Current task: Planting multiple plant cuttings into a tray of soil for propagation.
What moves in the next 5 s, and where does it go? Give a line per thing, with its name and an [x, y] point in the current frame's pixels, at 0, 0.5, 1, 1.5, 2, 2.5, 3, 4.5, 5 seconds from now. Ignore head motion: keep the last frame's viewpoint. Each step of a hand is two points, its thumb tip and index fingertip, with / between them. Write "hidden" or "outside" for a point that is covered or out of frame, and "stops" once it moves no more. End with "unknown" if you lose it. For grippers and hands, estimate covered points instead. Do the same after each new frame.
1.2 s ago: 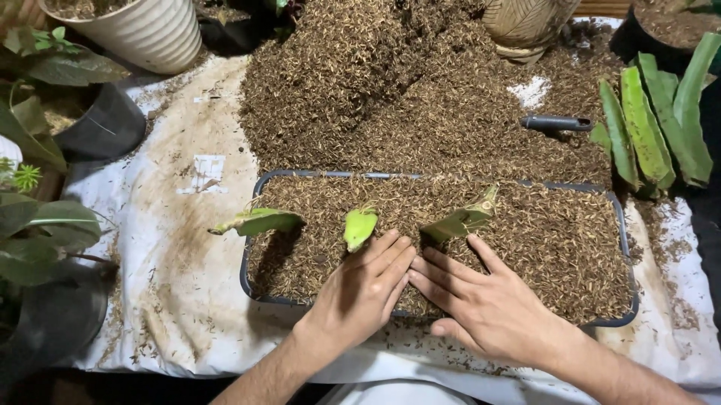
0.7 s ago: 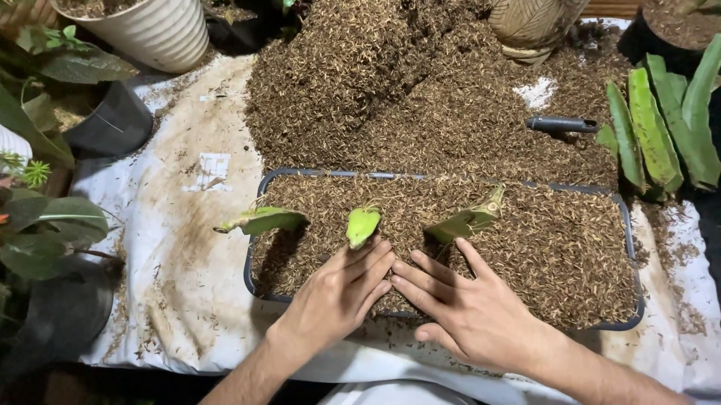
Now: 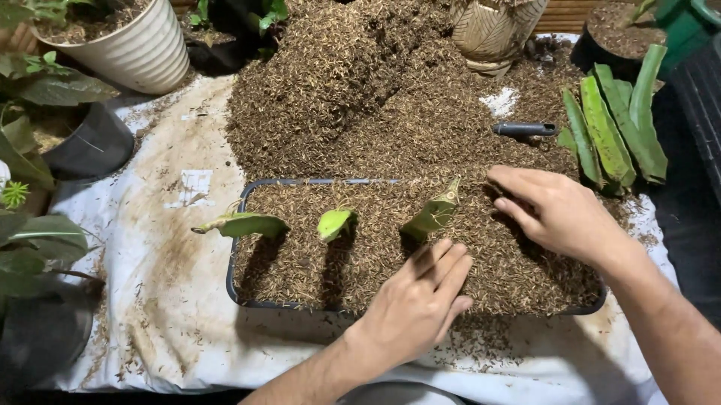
rectangular soil-filled planter tray: [418, 245] [418, 246] [380, 250] [346, 252] [338, 250] stops
left hand: [471, 302]/[471, 255] [497, 281]/[467, 230] [457, 286]/[430, 234] [417, 268]/[391, 224] [424, 267]/[394, 219] [413, 289]/[399, 244] [408, 290]/[396, 246] [425, 291]/[398, 248] [420, 289]/[394, 247]
right hand: [495, 208]/[484, 172] [486, 188]/[489, 189] [453, 192]/[464, 201] [420, 197]/[426, 199] [424, 283]/[408, 246] [418, 298]/[405, 251] [409, 286]/[402, 249] [404, 280]/[410, 250] [415, 281]/[404, 249]

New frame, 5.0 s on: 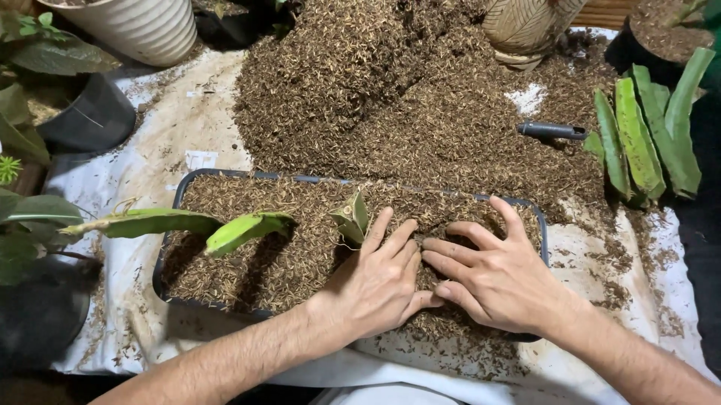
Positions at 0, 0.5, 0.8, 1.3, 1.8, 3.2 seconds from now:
left hand: [440, 298]/[413, 250] [445, 304]/[414, 251] [440, 306]/[400, 265] [449, 304]/[418, 255] [446, 316]/[398, 271] [446, 321]/[393, 284]
right hand: [437, 291]/[426, 255] [418, 288]/[428, 257] [428, 291]/[433, 258] [416, 291]/[428, 255] [430, 292]/[420, 257] [408, 294]/[444, 269]

